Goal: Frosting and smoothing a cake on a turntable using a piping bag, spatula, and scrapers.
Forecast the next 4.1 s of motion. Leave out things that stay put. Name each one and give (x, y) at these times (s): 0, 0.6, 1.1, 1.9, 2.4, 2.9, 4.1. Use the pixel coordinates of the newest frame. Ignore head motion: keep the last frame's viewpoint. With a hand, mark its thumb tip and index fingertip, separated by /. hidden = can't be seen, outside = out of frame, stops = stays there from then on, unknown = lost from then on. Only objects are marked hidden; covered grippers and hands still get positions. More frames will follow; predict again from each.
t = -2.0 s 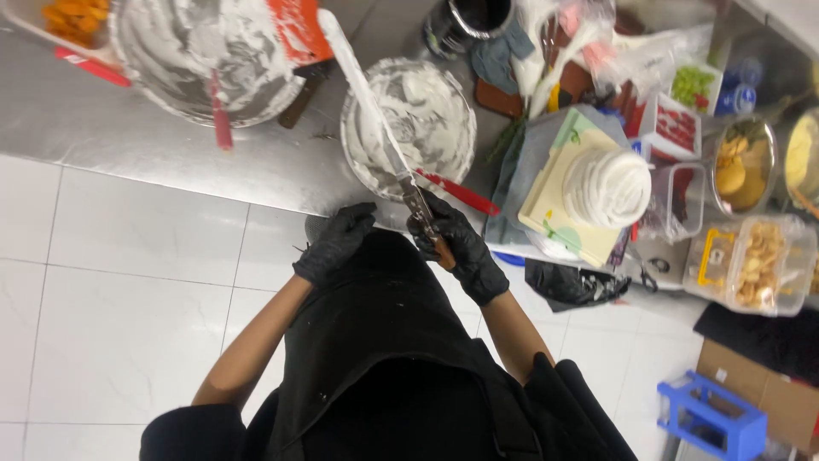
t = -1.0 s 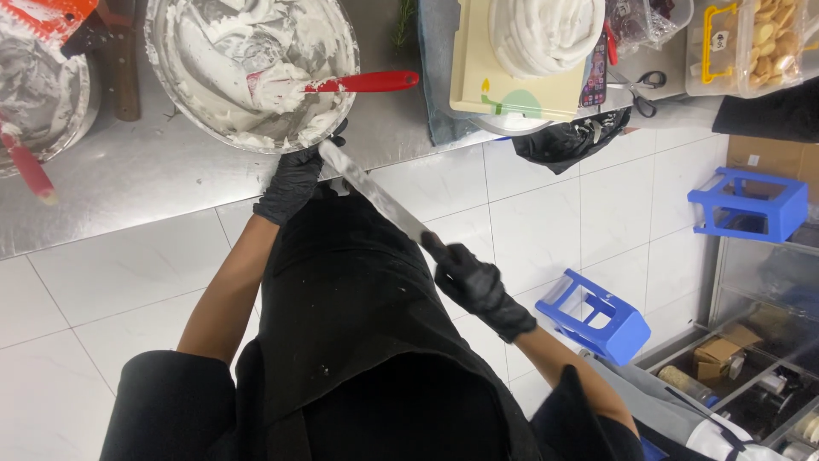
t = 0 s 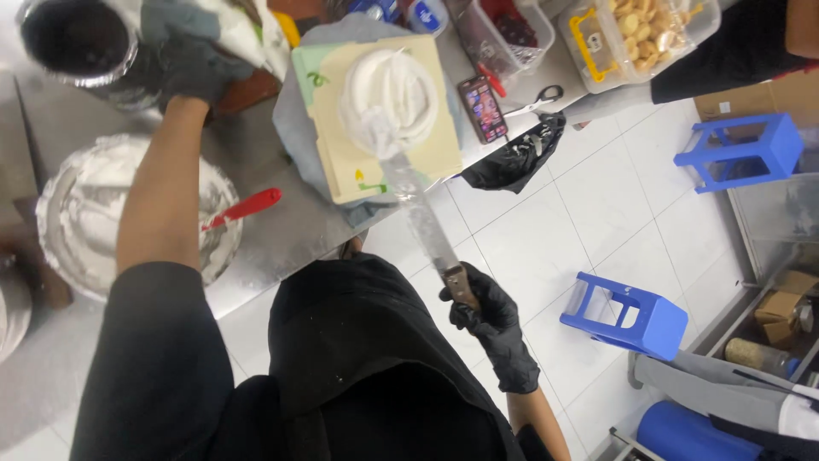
long metal icing spatula with wooden handle: (421, 215) (278, 107) (138, 247) (424, 251) (436, 287) (567, 141) (461, 49)
grey-green wiping cloth: (183, 28) (187, 116) (252, 289) (463, 292) (338, 251) (281, 163) (242, 171)
white frosted cake with square board and turntable: (384, 109) (384, 109) (384, 109) (384, 109) (384, 109) (384, 109) (389, 83)
left hand: (250, 67)/(173, 17) (139, 126)/(141, 100) (250, 309)/(229, 290) (470, 323)/(460, 303) (345, 265)/(329, 256) (314, 179)/(267, 150) (333, 205)/(364, 177)
right hand: (462, 308)/(464, 267) (318, 183)/(318, 164) (319, 349)/(316, 326) (485, 311)/(483, 284) (488, 312)/(481, 294) (598, 251)/(533, 210) (512, 76)/(497, 42)

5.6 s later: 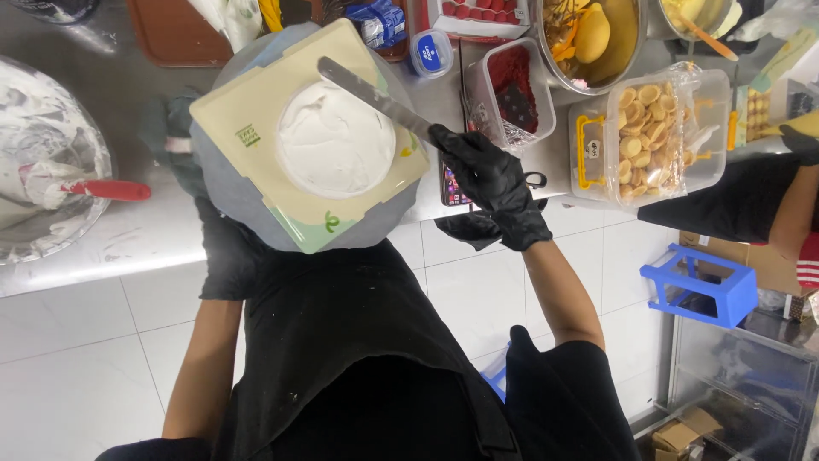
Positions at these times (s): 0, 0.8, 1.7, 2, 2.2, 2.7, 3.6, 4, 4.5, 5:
long metal icing spatula with wooden handle: (397, 113) (373, 148) (388, 153) (339, 147) (387, 149) (385, 166) (382, 152) (377, 161) (395, 146) (392, 132)
left hand: (198, 204)/(244, 198) (229, 210)/(247, 193) (202, 207)/(252, 189) (169, 185)/(231, 162) (187, 200)/(240, 181) (186, 206)/(235, 191) (210, 197)/(253, 189) (254, 211)/(281, 204) (235, 200)/(269, 191) (233, 209)/(283, 201)
right hand: (447, 158)/(437, 127) (424, 195)/(411, 162) (433, 195)/(426, 161) (406, 178)/(384, 149) (442, 170)/(422, 148) (444, 198)/(429, 173) (433, 205)/(421, 176) (430, 203)/(418, 176) (437, 215)/(430, 175) (444, 185)/(429, 154)

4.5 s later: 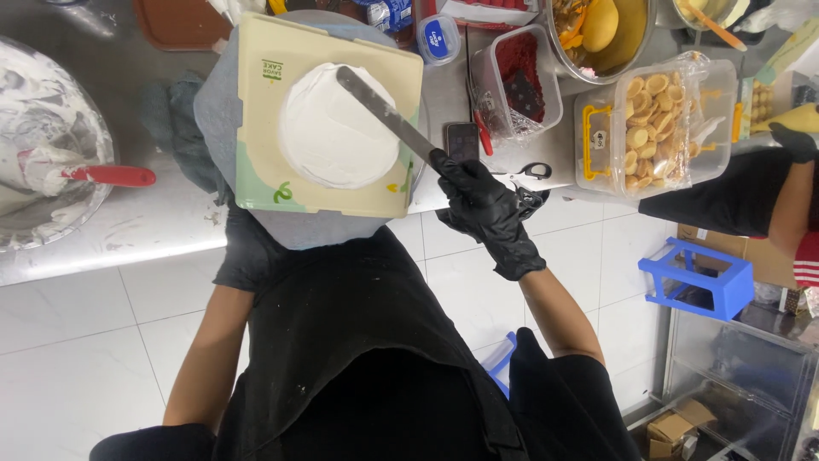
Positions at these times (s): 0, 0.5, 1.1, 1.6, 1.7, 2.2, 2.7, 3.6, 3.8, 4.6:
long metal icing spatula with wooden handle: (403, 129) (401, 115) (385, 108) (414, 124) (400, 120) (414, 121) (416, 129) (381, 164) (418, 129) (387, 138)
left hand: (237, 184)/(271, 176) (234, 193)/(285, 186) (206, 184)/(248, 169) (234, 191)/(263, 181) (208, 181)/(248, 167) (216, 180)/(266, 174) (243, 194)/(274, 179) (158, 181)/(222, 150) (236, 195)/(278, 188) (179, 184)/(240, 166)
right hand: (444, 201)/(439, 159) (452, 171)/(438, 137) (443, 156)/(425, 124) (464, 174)/(453, 145) (452, 175)/(440, 141) (461, 182)/(450, 146) (466, 190)/(458, 163) (440, 212)/(423, 178) (471, 180)/(458, 151) (443, 185)/(428, 156)

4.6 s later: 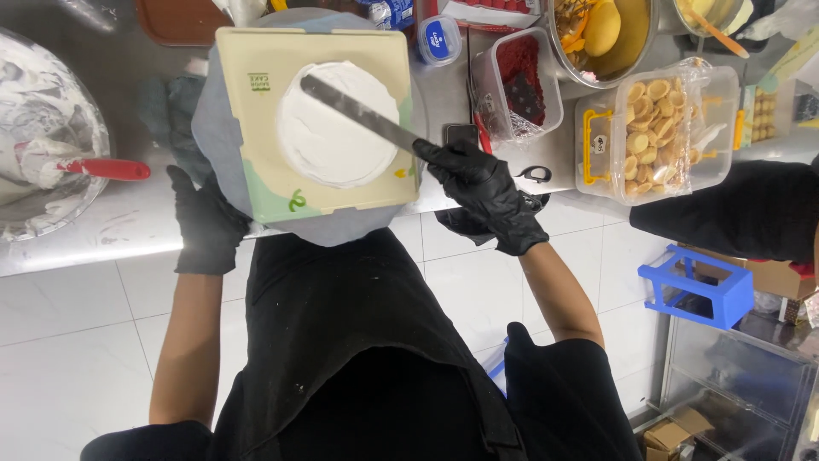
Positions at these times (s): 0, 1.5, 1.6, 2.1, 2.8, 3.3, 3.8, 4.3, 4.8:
long metal icing spatula with wooden handle: (379, 124) (367, 144) (371, 142) (414, 109) (346, 157) (345, 180) (354, 177) (391, 136) (440, 100)
white frosted cake with square board and turntable: (331, 124) (381, 96) (381, 94) (378, 105) (382, 89) (381, 100) (375, 102) (386, 84) (386, 86)
left hand: (167, 167)/(231, 152) (211, 161)/(272, 125) (264, 170)/(315, 148) (230, 166)/(284, 131) (256, 163)/(296, 134) (184, 164)/(255, 124) (230, 167)/(276, 131) (236, 155)/(305, 153) (201, 155)/(243, 123)
right hand: (434, 174)/(420, 144) (348, 167)/(294, 143) (353, 154)/(300, 133) (453, 91)/(427, 76) (362, 148)/(328, 127) (376, 162)/(351, 145) (367, 186)/(377, 146) (409, 126)/(425, 81) (504, 98)/(524, 64)

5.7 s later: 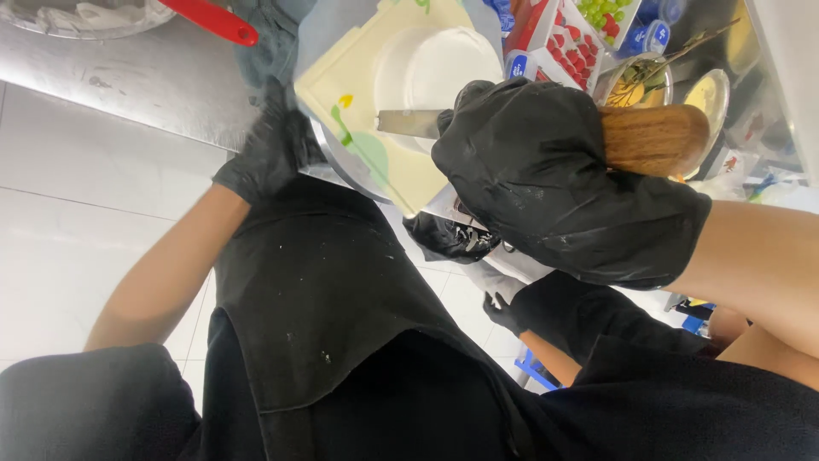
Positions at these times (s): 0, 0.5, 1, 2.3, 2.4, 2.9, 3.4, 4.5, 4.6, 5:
long metal icing spatula with wooden handle: (476, 128) (486, 125) (478, 129) (479, 145) (479, 147) (480, 131) (477, 135) (484, 127) (487, 129) (526, 137)
left hand: (269, 74)/(326, 79) (222, 34)/(306, 37) (274, 81)/(317, 79) (240, 42)/(302, 37) (253, 54)/(311, 55) (230, 48)/(297, 49) (254, 70)/(307, 57) (299, 98)/(332, 91) (250, 53)/(317, 57) (295, 126)/(318, 122)
right hand: (520, 149)/(545, 134) (520, 154)/(546, 139) (516, 152)/(542, 137) (507, 162)/(532, 150) (509, 161)/(534, 149) (512, 164)/(537, 151) (504, 160)/(528, 149) (494, 137)/(531, 122) (498, 140)/(535, 125) (563, 178)/(552, 140)

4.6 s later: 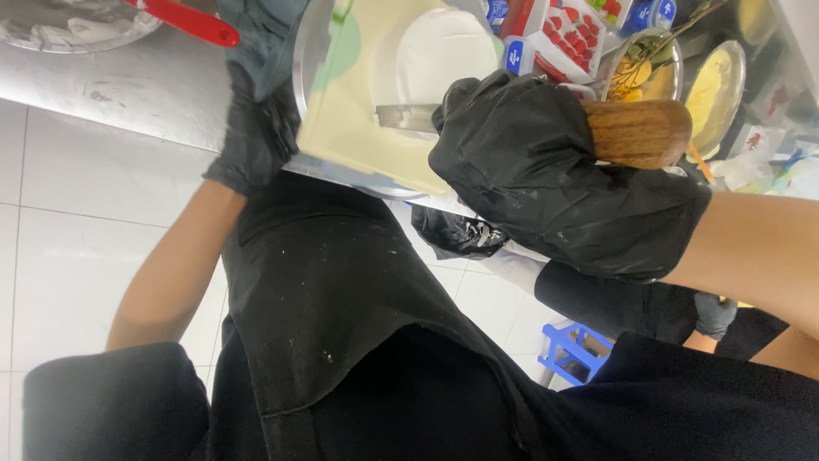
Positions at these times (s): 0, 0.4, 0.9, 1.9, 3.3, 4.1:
long metal icing spatula with wooden handle: (471, 122) (512, 127) (452, 169) (442, 161) (446, 159) (455, 136)
white frosted cake with square board and turntable: (429, 77) (420, 90) (403, 105) (401, 104) (406, 98) (393, 105)
left hand: (233, 63)/(304, 61) (289, 131)/(314, 126) (256, 113)/(288, 116) (208, 97)/(266, 110) (241, 123)/(286, 133) (232, 125)/(281, 142)
right hand: (483, 132)/(521, 113) (555, 168)/(539, 128) (463, 234)/(469, 216) (453, 224)/(463, 204) (460, 219)/(472, 189) (467, 199)/(477, 167)

